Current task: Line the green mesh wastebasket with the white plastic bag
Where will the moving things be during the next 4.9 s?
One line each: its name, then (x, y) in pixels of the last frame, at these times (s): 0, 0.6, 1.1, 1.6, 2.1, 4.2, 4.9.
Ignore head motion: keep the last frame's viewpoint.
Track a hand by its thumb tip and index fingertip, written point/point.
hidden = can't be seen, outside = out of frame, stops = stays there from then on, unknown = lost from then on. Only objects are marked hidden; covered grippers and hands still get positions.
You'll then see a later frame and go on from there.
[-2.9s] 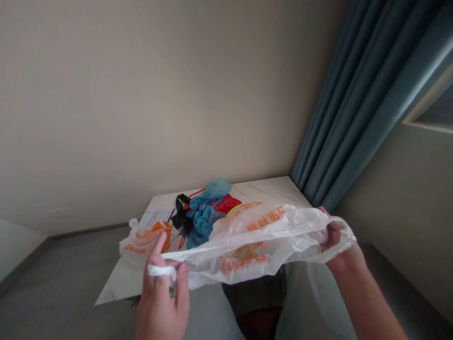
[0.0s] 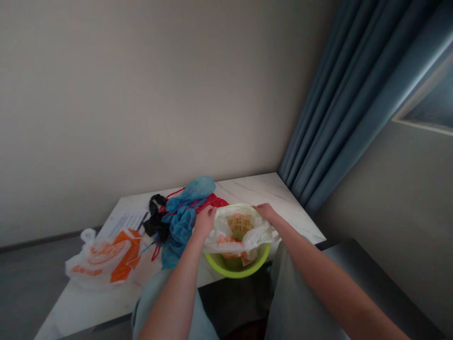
green mesh wastebasket: (238, 247) (238, 247) (238, 247) (238, 247) (238, 247) (238, 238) (241, 236)
left hand: (215, 209)/(216, 214) (214, 211)/(216, 216) (210, 211)/(211, 213) (206, 247)/(210, 240) (213, 264)/(212, 247) (203, 232)/(207, 241) (206, 224)/(209, 231)
right hand: (252, 207)/(255, 215) (253, 217)/(255, 218) (263, 206)/(260, 207) (268, 244)/(267, 239) (276, 259)/(275, 255) (281, 219)/(283, 229) (260, 203)/(257, 212)

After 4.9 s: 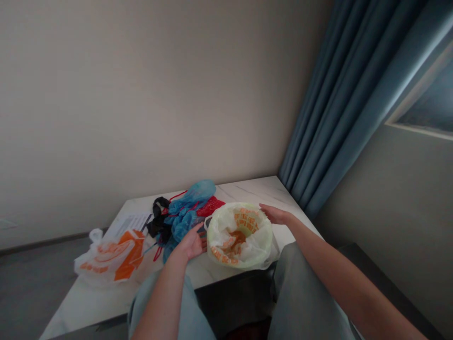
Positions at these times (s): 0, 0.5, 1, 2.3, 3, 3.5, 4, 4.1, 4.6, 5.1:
white plastic bag with orange print: (240, 235) (240, 235) (238, 237) (234, 239) (236, 239) (235, 241) (232, 242) (230, 243) (230, 247) (229, 248)
green mesh wastebasket: (240, 237) (240, 237) (240, 240) (233, 242) (235, 244) (234, 244) (231, 245) (229, 246) (230, 250) (228, 251)
left hand: (206, 225)/(209, 231) (211, 229)/(214, 236) (212, 235)/(215, 235) (204, 222)/(201, 216) (203, 239)/(201, 244) (206, 239)/(202, 245) (200, 235)/(199, 239) (198, 234)/(198, 238) (198, 233)/(198, 228) (200, 238)/(197, 244)
right hand: (259, 205)/(256, 214) (260, 209)/(258, 215) (262, 214)/(262, 217) (262, 231)/(262, 237) (259, 219)/(259, 221) (258, 219)/(258, 222) (259, 226)/(261, 227) (259, 228)/(260, 229) (258, 224)/(258, 225) (256, 221)/(255, 224)

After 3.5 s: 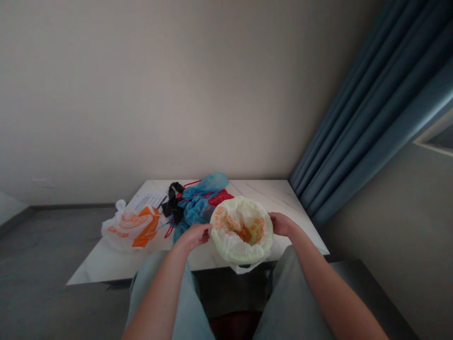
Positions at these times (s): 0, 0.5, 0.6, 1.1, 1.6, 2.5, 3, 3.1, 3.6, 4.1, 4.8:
white plastic bag with orange print: (241, 232) (239, 233) (237, 234) (236, 237) (235, 238) (234, 236) (232, 239) (233, 239) (232, 238) (235, 233) (232, 236)
left hand: (216, 225)/(212, 230) (210, 221)/(210, 224) (209, 220)/(208, 223) (209, 219)/(209, 214) (210, 224)/(207, 229) (214, 213)/(212, 208) unknown
right hand: (265, 217)/(265, 219) (266, 223)/(267, 225) (265, 226)/(266, 227) (265, 222)/(265, 222) (263, 218)/(262, 221) (258, 223)/(260, 231) (270, 204)/(269, 217) (264, 207)/(263, 218) (256, 207)/(258, 212) (261, 206)/(260, 208) (261, 214)/(261, 219)

